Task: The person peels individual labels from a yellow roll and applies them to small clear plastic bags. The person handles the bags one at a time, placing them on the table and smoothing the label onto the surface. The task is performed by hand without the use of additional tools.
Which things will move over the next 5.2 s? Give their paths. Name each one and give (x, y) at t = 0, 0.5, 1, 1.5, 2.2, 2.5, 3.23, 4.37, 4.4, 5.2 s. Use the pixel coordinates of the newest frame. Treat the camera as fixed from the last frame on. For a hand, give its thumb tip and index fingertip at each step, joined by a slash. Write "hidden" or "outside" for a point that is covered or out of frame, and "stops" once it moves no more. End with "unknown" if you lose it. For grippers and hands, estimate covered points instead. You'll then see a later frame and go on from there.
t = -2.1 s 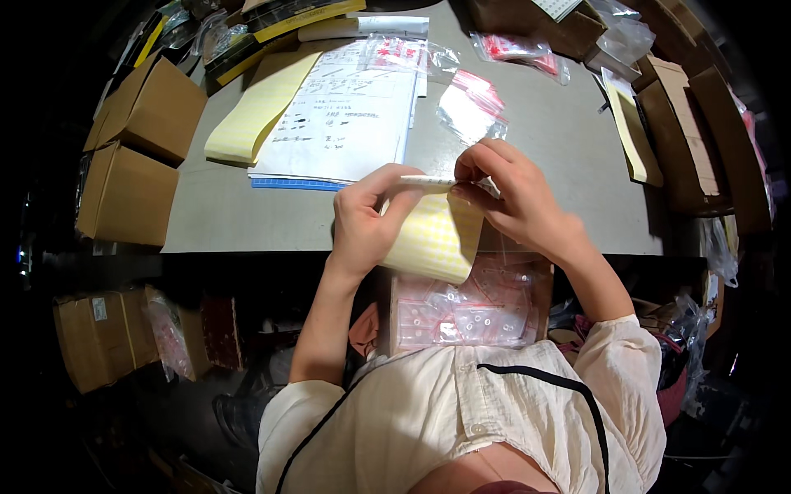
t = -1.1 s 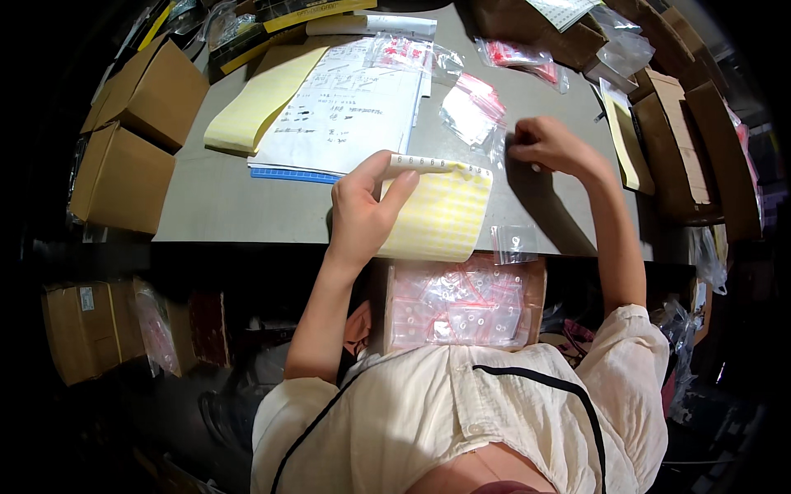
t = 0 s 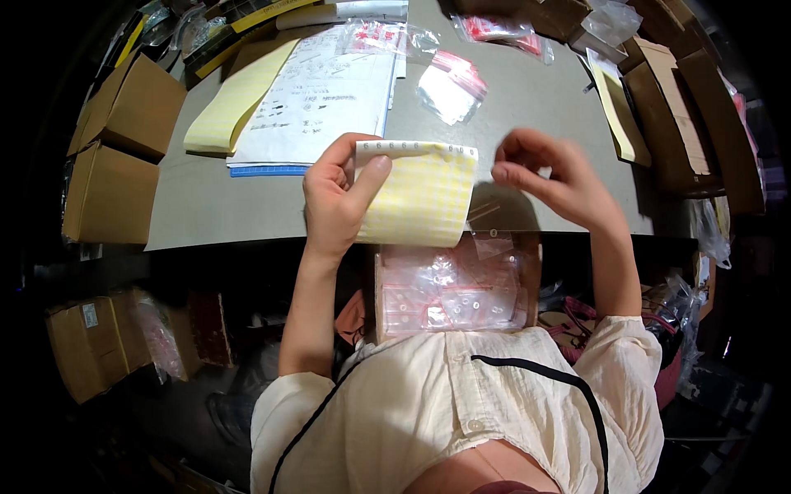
yellow label sheet: (415, 194) (410, 209) (409, 187) (409, 184) (410, 190) (422, 218) (434, 283) (445, 251) (445, 251) (438, 219)
small clear zip bag: hidden hidden (452, 95) (512, 118) (492, 184) (488, 198) (482, 205) (485, 207) (485, 210) hidden
left hand: (385, 161)/(385, 149) (386, 161)/(387, 153) (376, 148)/(375, 145) (374, 151)/(373, 140) (366, 158)/(369, 147) (385, 183)/(388, 172) (439, 254)/(448, 242) (415, 222)/(429, 208) (408, 213)/(425, 200) (420, 182)/(420, 173)
right hand: (494, 178)/(502, 169) (460, 168)/(460, 160) (464, 85)/(472, 81) (529, 133)/(544, 127) (521, 195)/(514, 175) (511, 186)/(509, 173) (502, 214)/(504, 202) (516, 249)/(508, 229) (515, 252)/(507, 234) (494, 196)/(490, 179)

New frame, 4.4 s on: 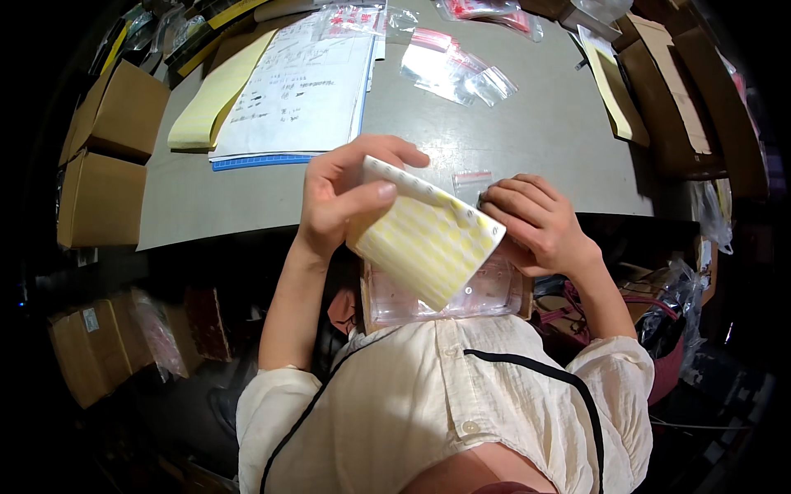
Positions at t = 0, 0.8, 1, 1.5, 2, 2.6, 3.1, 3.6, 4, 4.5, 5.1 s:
yellow label sheet: (426, 235) (420, 201) (423, 198) (423, 203) (430, 185) (418, 179) (417, 194) (419, 173) (429, 187) (425, 183) (425, 200)
small clear zip bag: (494, 85) (494, 85) (494, 85) (494, 85) (487, 81) (493, 213) hidden hidden hidden hidden hidden
small clear zip bag: hidden hidden hidden hidden hidden (470, 76) (470, 76) (476, 79) (487, 118) (493, 136) hidden
left hand: (385, 196)/(404, 181) (399, 164)/(401, 154) (398, 166)/(398, 157) (399, 160)/(398, 155) (396, 153)/(392, 145) (376, 150)/(375, 139) (376, 150)/(377, 144) (377, 140)/(378, 132) (391, 155)/(393, 147) (373, 149)/(385, 140) (389, 161)/(388, 153)
right hand: (506, 233)/(496, 214) (480, 175)/(474, 157) (475, 169)/(477, 150) (481, 175)/(479, 162) (500, 87)/(504, 79) (513, 216)/(519, 191) (488, 156)/(485, 139) (484, 109)/(484, 102) (514, 136)/(518, 132) (512, 136)/(522, 116) (442, 165)/(446, 147)

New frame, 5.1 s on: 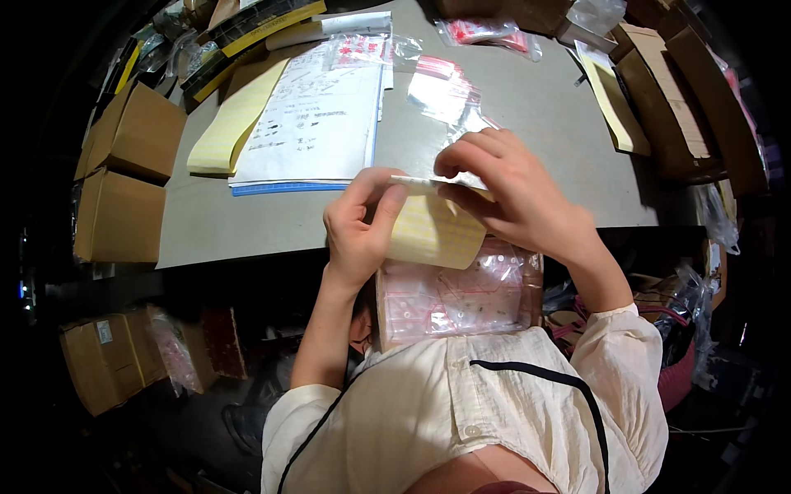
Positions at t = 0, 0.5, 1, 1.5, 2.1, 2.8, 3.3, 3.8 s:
small clear zip bag: (476, 123) (476, 123) (478, 154) hidden hidden hidden hidden hidden
small clear zip bag: hidden hidden (467, 117) (470, 121) (504, 250) hidden hidden hidden
small clear zip bag: hidden hidden hidden hidden hidden hidden (447, 101) (463, 123)
left hand: (401, 188)/(401, 180) (397, 183)/(397, 180) (399, 184)/(396, 177) (406, 191)/(402, 182) (370, 175)/(386, 167) (403, 185)/(404, 185) (404, 174)/(403, 181) (399, 176)/(399, 181)
right hand: (450, 191)/(453, 174) (460, 208)/(457, 185) (506, 155)/(518, 140) (488, 149)/(489, 132) (508, 224)/(509, 216) (444, 200)/(430, 186) (474, 115)/(482, 109) (474, 113)/(472, 102)

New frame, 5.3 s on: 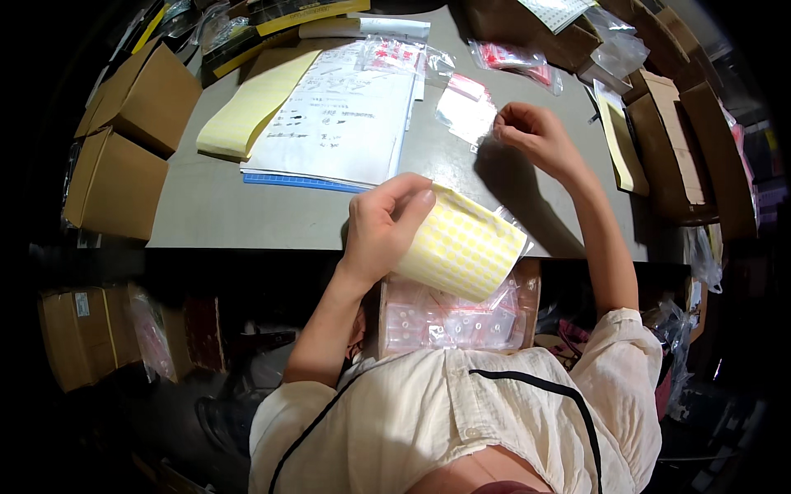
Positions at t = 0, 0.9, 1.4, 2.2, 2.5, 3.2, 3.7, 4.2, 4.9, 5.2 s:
yellow label sheet: (460, 242) (450, 217) (445, 214) (445, 228) (443, 236) (456, 241) (458, 255) (456, 245) (437, 240) (444, 239)
small clear zip bag: hidden (474, 122) (474, 122) (474, 122) (474, 122) (490, 175) (494, 196) hidden hidden hidden
left hand: (427, 193)/(428, 194) (394, 174)/(406, 172) (424, 200)/(417, 170) (428, 199)/(416, 198) (423, 194)/(408, 199) (434, 210)/(434, 200) (423, 202)/(434, 197) (418, 199)/(425, 195) (385, 187)/(390, 174) (413, 199)/(413, 188)
right hand: (496, 131)/(497, 130) (492, 193)/(478, 197) (481, 186)/(472, 172) (477, 198)/(472, 179) (480, 214)/(468, 194) (514, 207)/(514, 198) (513, 196)/(514, 188) (498, 173)/(506, 165) (500, 244)/(511, 231) (482, 215)/(485, 202)

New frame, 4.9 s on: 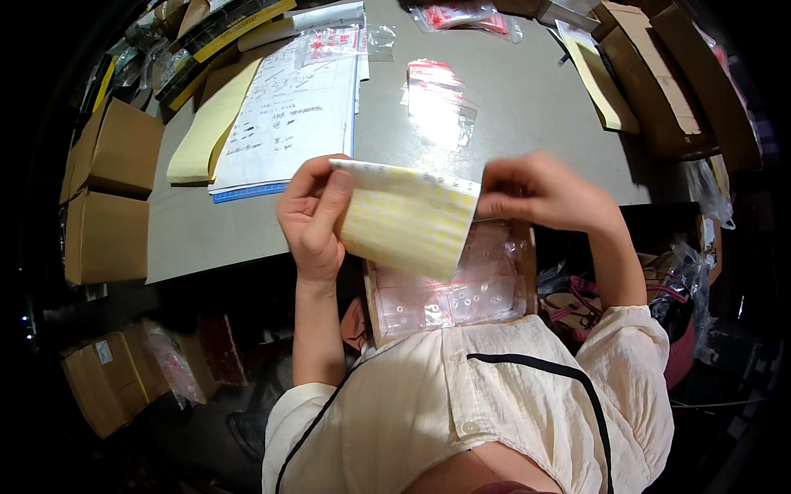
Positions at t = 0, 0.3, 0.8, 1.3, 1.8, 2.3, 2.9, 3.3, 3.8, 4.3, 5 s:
yellow label sheet: (405, 217) (413, 215) (418, 215) (418, 206) (418, 202) (414, 209) (411, 210) (414, 200) (414, 200) (414, 203) (411, 215)
small clear zip bag: (452, 127) (452, 127) (452, 127) (463, 154) (500, 182) hidden hidden hidden hidden hidden hidden
small clear zip bag: hidden hidden hidden hidden hidden (441, 120) (441, 120) (439, 119) (492, 167) hidden hidden
small clear zip bag: hidden hidden hidden hidden hidden hidden hidden hidden (459, 123) (490, 190) hidden
left hand: (339, 175)/(344, 161) (373, 180)/(372, 169) (373, 171)/(371, 170) (375, 167)/(370, 166) (371, 168)/(369, 165) (366, 177)/(365, 171) (368, 167)/(366, 169) (365, 162)/(365, 165) (365, 165)/(365, 167) (363, 169)/(363, 170) (379, 178)/(378, 170)
right hand: (478, 209)/(490, 193) (450, 182)/(450, 168) (466, 171)/(464, 157) (492, 157)/(506, 139) (477, 126)/(480, 112) (476, 172)/(479, 163) (485, 194)/(465, 182) (456, 111)/(460, 106) (484, 131)/(483, 122) (499, 183)/(520, 175) (416, 178)/(413, 160)

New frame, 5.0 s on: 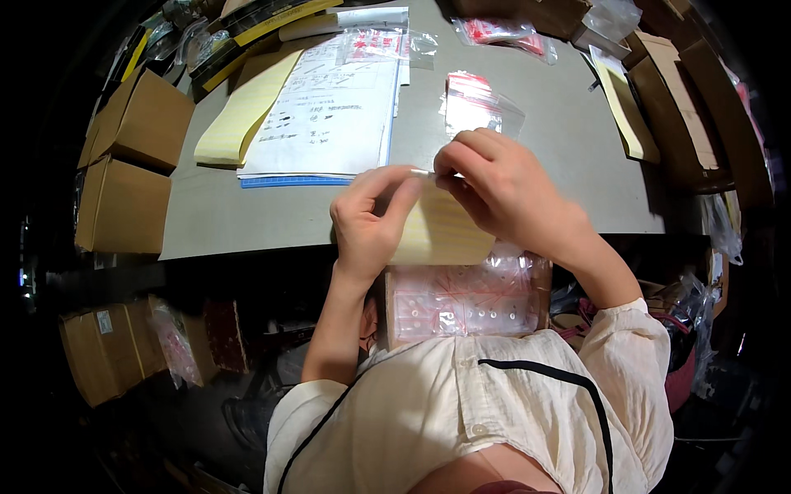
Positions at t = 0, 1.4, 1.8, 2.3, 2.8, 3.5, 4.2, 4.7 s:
yellow label sheet: (439, 222) (445, 217) (451, 221) (443, 233) (452, 231) (452, 220) (445, 218) (439, 203)
small clear zip bag: (477, 114) (500, 135) hidden hidden hidden hidden hidden hidden
small clear zip bag: hidden hidden (498, 131) (498, 131) (492, 136) (517, 231) hidden hidden
left hand: (411, 183)/(410, 174) (404, 171)/(402, 178) (403, 178)/(405, 177) (413, 183)/(412, 182) (411, 174)/(413, 183) (403, 171)/(405, 181) (377, 171)/(389, 178) (419, 184)/(413, 170)
right hand: (448, 187)/(447, 169) (515, 138)/(526, 127) (520, 195)/(533, 186) (439, 185)/(438, 170) (493, 142)/(493, 137) (496, 126)/(496, 118) (507, 187)/(505, 184) (474, 178)/(471, 165)

